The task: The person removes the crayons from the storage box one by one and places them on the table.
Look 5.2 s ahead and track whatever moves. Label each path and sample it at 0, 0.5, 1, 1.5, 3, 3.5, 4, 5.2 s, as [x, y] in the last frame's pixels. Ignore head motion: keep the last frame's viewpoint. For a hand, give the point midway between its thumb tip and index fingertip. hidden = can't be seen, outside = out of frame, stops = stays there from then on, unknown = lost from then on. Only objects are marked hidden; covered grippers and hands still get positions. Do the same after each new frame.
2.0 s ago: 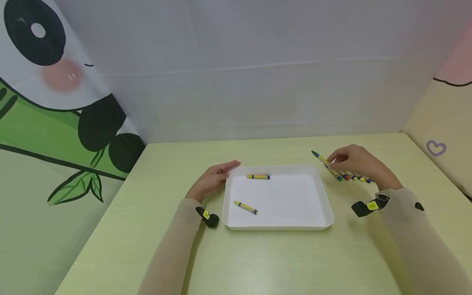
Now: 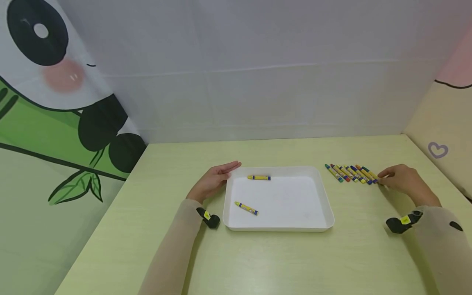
yellow crayon: [259, 177] [259, 177] [259, 177] [259, 177] [260, 178] [263, 176] [289, 161] [326, 174]
right hand: [372, 178] [353, 170] [312, 160] [283, 165] [261, 182] [266, 180] [291, 167] [324, 181]

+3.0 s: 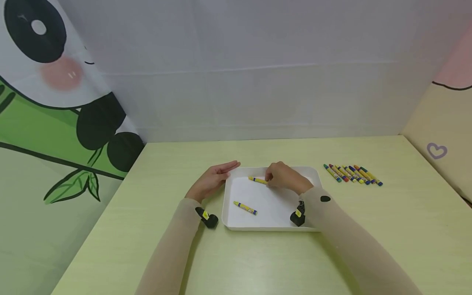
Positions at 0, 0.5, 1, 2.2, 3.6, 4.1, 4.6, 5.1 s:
yellow crayon: [259, 180] [262, 179] [288, 164] [324, 178] hidden [325, 178] stops
right hand: [260, 185] [264, 182] [290, 170] [322, 185] [273, 176] [247, 202] [243, 213] [244, 210]

